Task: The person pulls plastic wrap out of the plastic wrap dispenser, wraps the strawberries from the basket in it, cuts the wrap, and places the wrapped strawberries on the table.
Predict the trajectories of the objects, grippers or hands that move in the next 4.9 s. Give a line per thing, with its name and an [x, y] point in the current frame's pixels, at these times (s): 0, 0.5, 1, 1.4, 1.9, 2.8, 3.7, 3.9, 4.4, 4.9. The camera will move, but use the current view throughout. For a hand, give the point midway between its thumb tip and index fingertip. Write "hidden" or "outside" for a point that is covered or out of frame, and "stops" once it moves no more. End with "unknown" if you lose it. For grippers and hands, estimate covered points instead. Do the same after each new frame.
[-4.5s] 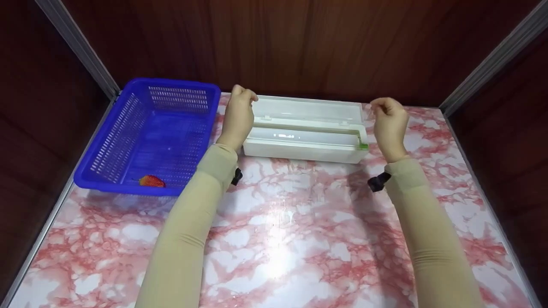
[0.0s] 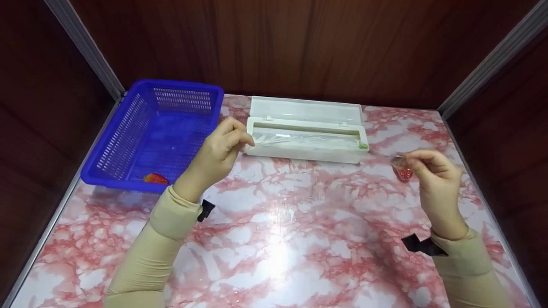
clear plastic wrap sheet: [319, 151] [314, 168] [311, 181] [306, 185] [305, 190] stops
left hand: [253, 138] [257, 181] [258, 204] [256, 213] [255, 222] [259, 227] stops
right hand: [412, 156] [396, 188] [377, 210] [364, 221] [355, 232] [355, 237] [341, 228] [315, 215] [298, 230] [299, 234]

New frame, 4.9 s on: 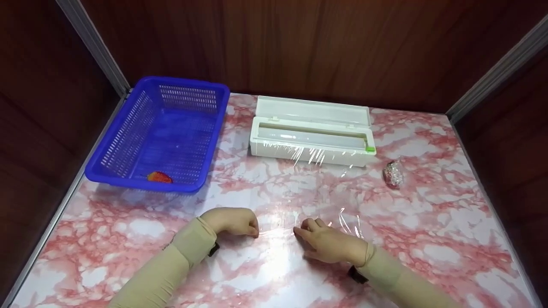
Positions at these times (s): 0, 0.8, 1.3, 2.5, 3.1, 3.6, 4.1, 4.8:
red and yellow strawberry: [160, 177] [160, 177] [160, 177] [160, 177] [166, 174] [169, 171] [183, 123] [279, 185]
left hand: [261, 233] [246, 239] [206, 138] unknown

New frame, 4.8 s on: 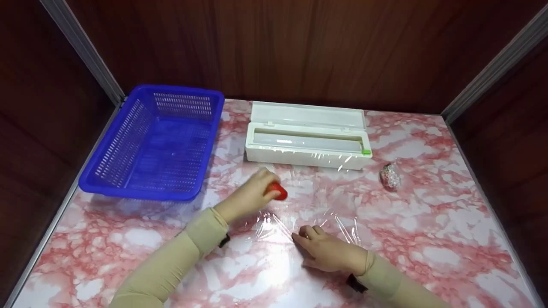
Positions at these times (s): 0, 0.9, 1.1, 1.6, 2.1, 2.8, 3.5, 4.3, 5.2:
red and yellow strawberry: [275, 191] [306, 213] [305, 215] [304, 218] [305, 216] [303, 212] [302, 211] [302, 212] [301, 207]
clear plastic wrap sheet: [306, 200] [305, 201] [305, 201] [304, 202] [304, 198] [304, 191] [304, 188] stops
left hand: [285, 186] [312, 207] [313, 210] [310, 211] [309, 211] [307, 208] [305, 212] [302, 205] [299, 206]
right hand: [301, 245] [301, 250] [302, 252] [301, 251] [310, 236] [309, 212] [309, 205] [308, 210] [307, 205]

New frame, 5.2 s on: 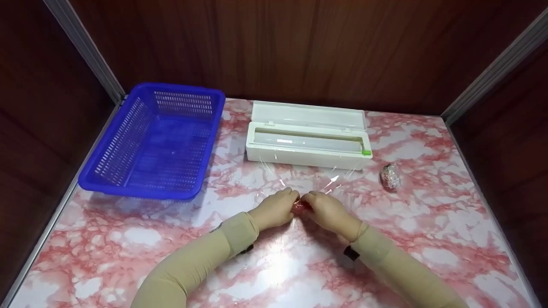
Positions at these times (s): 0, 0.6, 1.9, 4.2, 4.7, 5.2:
red and yellow strawberry: [301, 207] [298, 205] [300, 201] [304, 198] [302, 196] [301, 189]
clear plastic wrap sheet: [305, 186] [304, 185] [309, 182] [310, 182] [311, 179] [308, 174]
left hand: [299, 206] [294, 198] [299, 182] [304, 192] [308, 190] [308, 184]
right hand: [307, 205] [306, 201] [307, 197] [342, 181] [309, 195] [306, 187]

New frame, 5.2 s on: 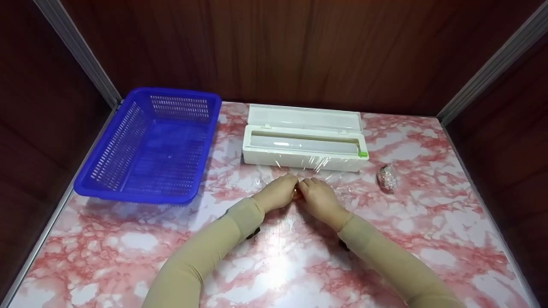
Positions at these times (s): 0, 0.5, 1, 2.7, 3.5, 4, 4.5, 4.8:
red and yellow strawberry: [298, 192] [298, 184] [299, 179] hidden hidden hidden hidden hidden
left hand: [305, 186] [300, 182] [302, 175] unknown
right hand: [303, 189] [301, 183] [303, 175] [357, 154] [358, 154] stops

